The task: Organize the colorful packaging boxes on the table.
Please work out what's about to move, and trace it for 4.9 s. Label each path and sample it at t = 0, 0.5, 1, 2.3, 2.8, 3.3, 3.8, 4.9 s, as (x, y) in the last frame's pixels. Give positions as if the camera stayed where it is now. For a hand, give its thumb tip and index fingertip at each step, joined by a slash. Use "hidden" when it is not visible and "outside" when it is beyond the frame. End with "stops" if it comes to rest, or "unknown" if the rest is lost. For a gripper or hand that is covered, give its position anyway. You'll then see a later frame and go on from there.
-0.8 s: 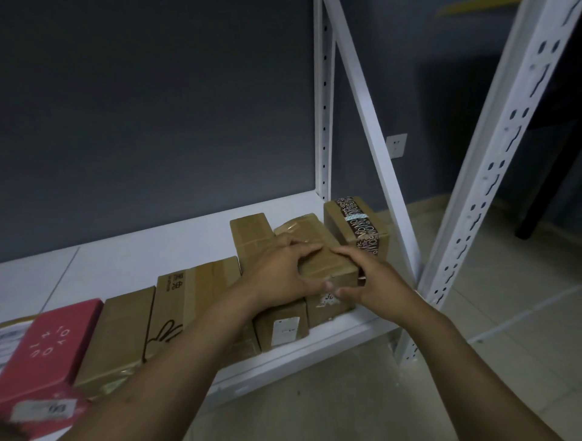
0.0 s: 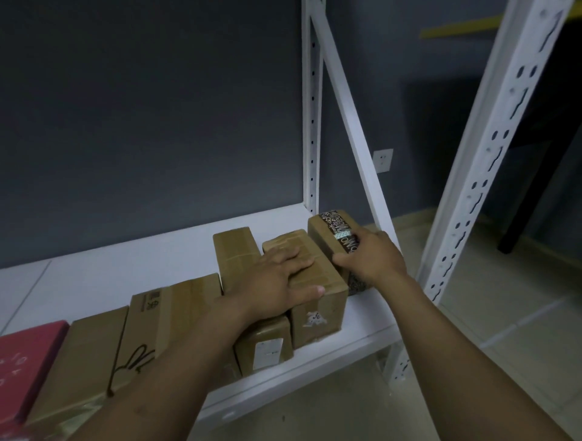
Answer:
small cardboard box with black patterned tape: (337, 242) (330, 200) (317, 203) (354, 273) (358, 277) (354, 277) (357, 279) (361, 277)
left hand: (322, 290)/(315, 254) (301, 213)/(260, 180) (317, 207)/(272, 165) (345, 284)/(326, 234) (340, 315)/(331, 257) (327, 323)/(321, 258) (329, 331)/(324, 267) (124, 321)/(110, 291)
right hand: (334, 254)/(349, 231) (346, 249)/(362, 192) (340, 232)/(360, 191) (373, 286)/(364, 264) (347, 288)/(358, 261) (346, 284)/(361, 260) (346, 285)/(356, 259) (231, 295)/(255, 265)

